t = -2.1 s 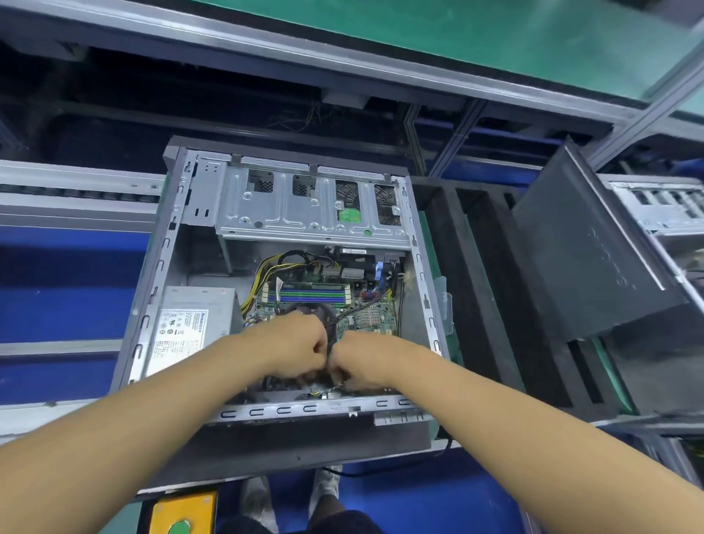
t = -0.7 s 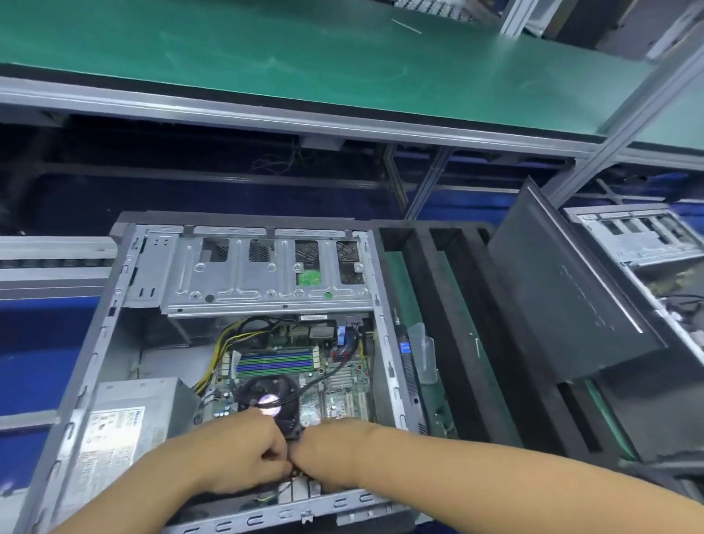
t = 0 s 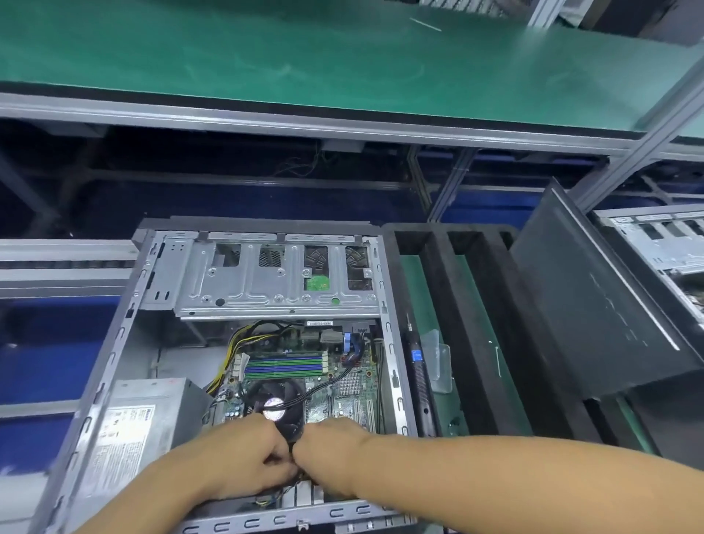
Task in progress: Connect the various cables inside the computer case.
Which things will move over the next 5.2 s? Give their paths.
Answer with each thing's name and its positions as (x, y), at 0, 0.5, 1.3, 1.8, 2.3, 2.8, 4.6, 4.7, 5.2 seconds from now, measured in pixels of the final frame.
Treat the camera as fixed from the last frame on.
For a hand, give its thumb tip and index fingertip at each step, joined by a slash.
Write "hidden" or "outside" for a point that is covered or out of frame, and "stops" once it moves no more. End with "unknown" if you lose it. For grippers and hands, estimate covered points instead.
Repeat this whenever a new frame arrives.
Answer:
left hand: (292, 467)/(263, 471) (304, 476)/(272, 489) (301, 458)/(270, 462) (303, 457)/(270, 465) (298, 460)/(264, 484) (281, 401)/(249, 424) (334, 395)/(302, 414) (334, 394)/(306, 415) (327, 394)/(302, 419)

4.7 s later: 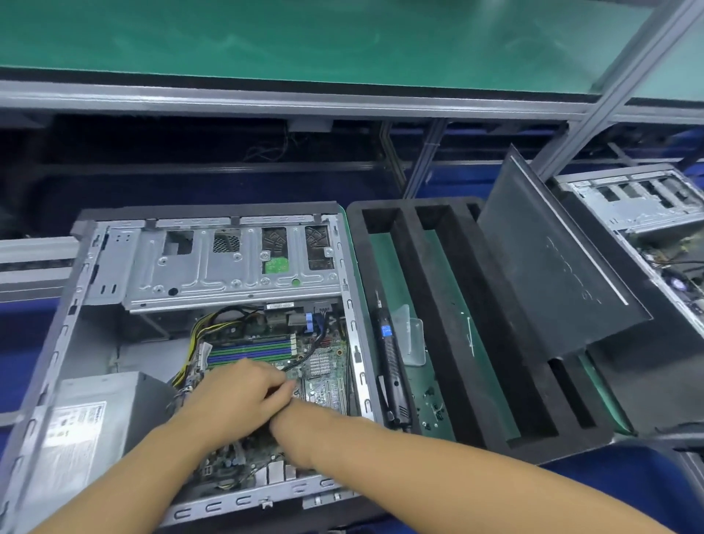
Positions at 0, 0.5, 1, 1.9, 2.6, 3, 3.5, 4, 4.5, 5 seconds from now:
black internal cable: (290, 367) (288, 366) (285, 367) (281, 368) (278, 371) (279, 369) (278, 371) (278, 370) (274, 372) hidden
left hand: (295, 377)/(268, 400) (288, 377)/(263, 404) (285, 384)/(271, 408) (258, 374)/(245, 402) (253, 368)/(242, 398) (254, 368)/(242, 396) (253, 369)/(243, 397) (254, 369)/(243, 399) (244, 357)/(254, 368) (297, 347)/(319, 349)
right hand: (292, 442)/(288, 432) (294, 443)/(297, 430) (293, 444)/(299, 433) (290, 445)/(301, 432) (288, 435)/(302, 427) (290, 431)/(303, 424) (291, 431)/(301, 426) (289, 435)/(300, 429) (315, 420)/(316, 417) (317, 379)/(304, 350)

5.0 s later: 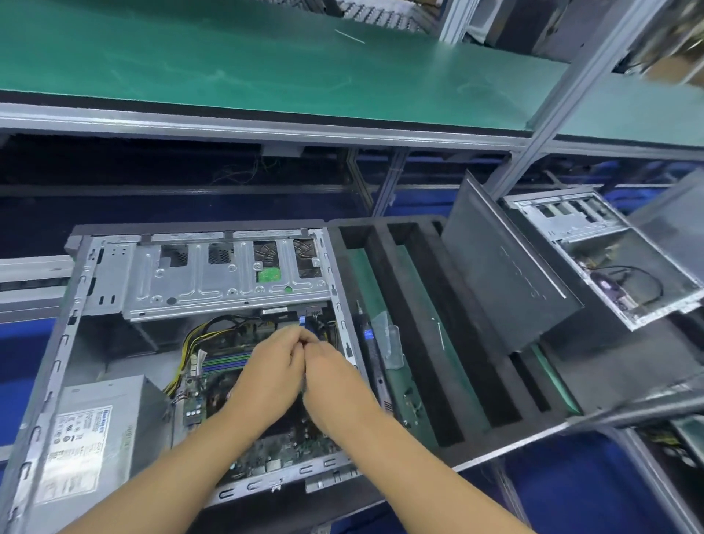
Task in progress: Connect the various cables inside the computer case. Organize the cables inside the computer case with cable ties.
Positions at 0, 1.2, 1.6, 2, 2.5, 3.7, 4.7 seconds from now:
white cable tie: hidden hidden hidden hidden hidden outside (366, 295)
left hand: (298, 345)/(319, 346) outside unknown
right hand: (317, 374)/(303, 350) outside outside outside outside outside (360, 298)/(346, 297)

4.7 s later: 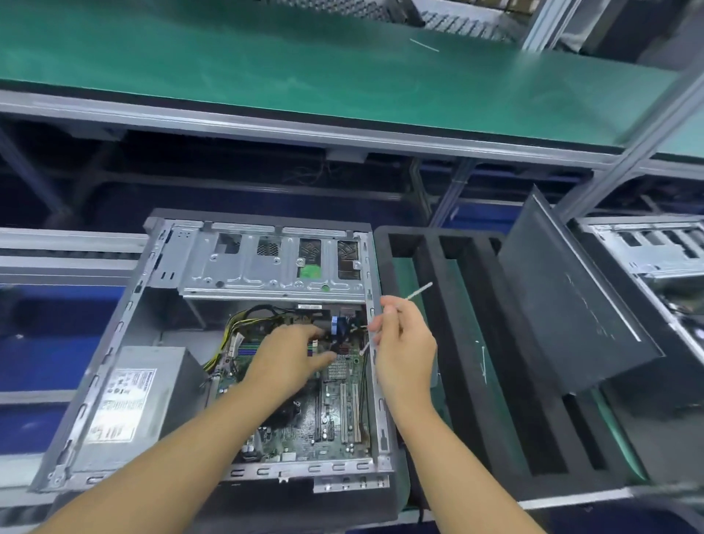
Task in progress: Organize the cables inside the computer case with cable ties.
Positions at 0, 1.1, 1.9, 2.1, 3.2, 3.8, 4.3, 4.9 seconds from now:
white cable tie: (398, 305) hidden (330, 349) (337, 353) (334, 339) stops
left hand: (335, 353)/(321, 328) (337, 356)/(322, 361) (315, 344)/(311, 339) (316, 341)/(300, 332) (327, 342)/(332, 338) (328, 345)/(329, 340) (328, 345)/(330, 340) (325, 345)/(325, 336)
right hand: (391, 308)/(377, 304) (359, 383)/(353, 370) (339, 354)/(319, 350) (338, 363)/(331, 351) (340, 342)/(338, 333) (339, 340)/(333, 335) (339, 338)/(336, 335) (331, 348)/(328, 345)

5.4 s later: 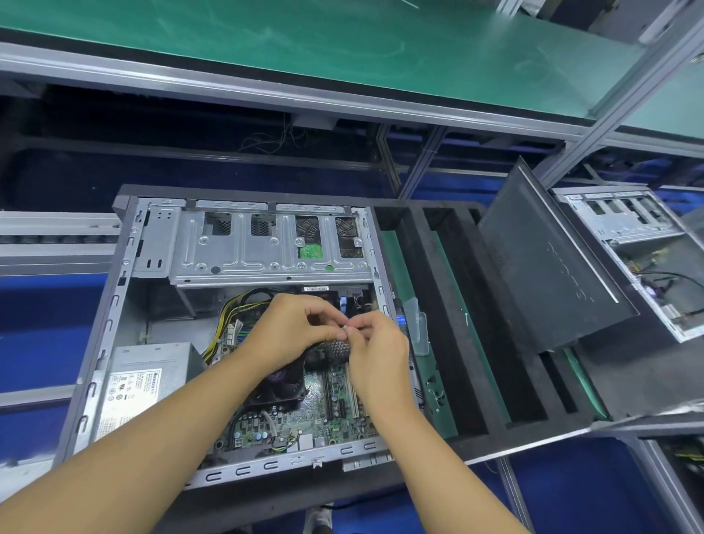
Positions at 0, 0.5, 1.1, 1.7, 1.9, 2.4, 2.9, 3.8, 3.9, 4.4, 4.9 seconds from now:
white cable tie: (347, 327) (353, 322) (349, 317) (352, 313) (359, 314) (358, 315) (360, 319) (344, 327) hidden hidden hidden
left hand: (347, 335)/(348, 324) (352, 328)/(352, 323) (338, 322)/(333, 326) (341, 327)/(338, 326) (344, 329)/(341, 328) (343, 329)/(329, 326) (347, 336)/(335, 323) (344, 329)/(340, 327) (339, 327)/(340, 328) (324, 320)/(333, 325) (325, 346)/(337, 323)
right hand: (352, 325)/(347, 324) (362, 319)/(354, 322) (358, 311)/(358, 307) (367, 301)/(370, 300) (372, 299)/(375, 298) (377, 305)/(382, 297) (384, 304)/(378, 302) (370, 323)/(350, 319) (363, 330)/(344, 318) (354, 343)/(346, 321) (334, 339)/(327, 327)

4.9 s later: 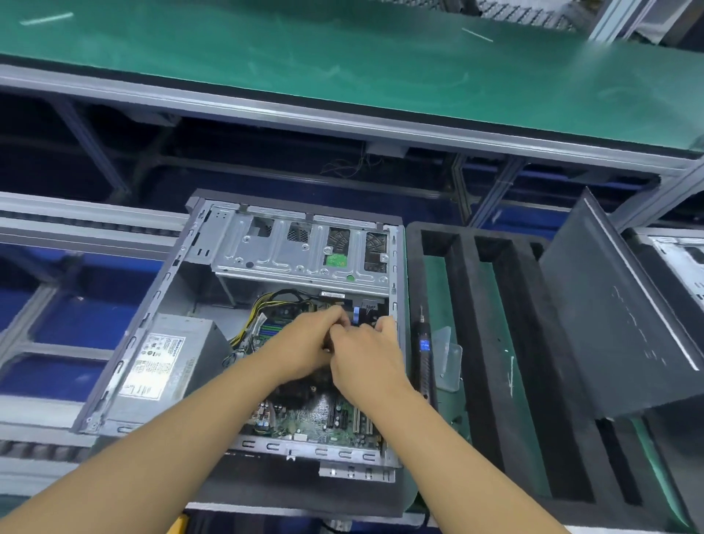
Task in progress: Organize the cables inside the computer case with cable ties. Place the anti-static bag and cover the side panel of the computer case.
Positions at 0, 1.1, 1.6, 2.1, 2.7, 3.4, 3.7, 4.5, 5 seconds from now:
translucent air-cushion bag: hidden hidden hidden hidden hidden outside (133, 253) (247, 332) (246, 346)
left hand: (331, 352)/(346, 332) outside unknown
right hand: (340, 346)/(336, 334) outside unknown

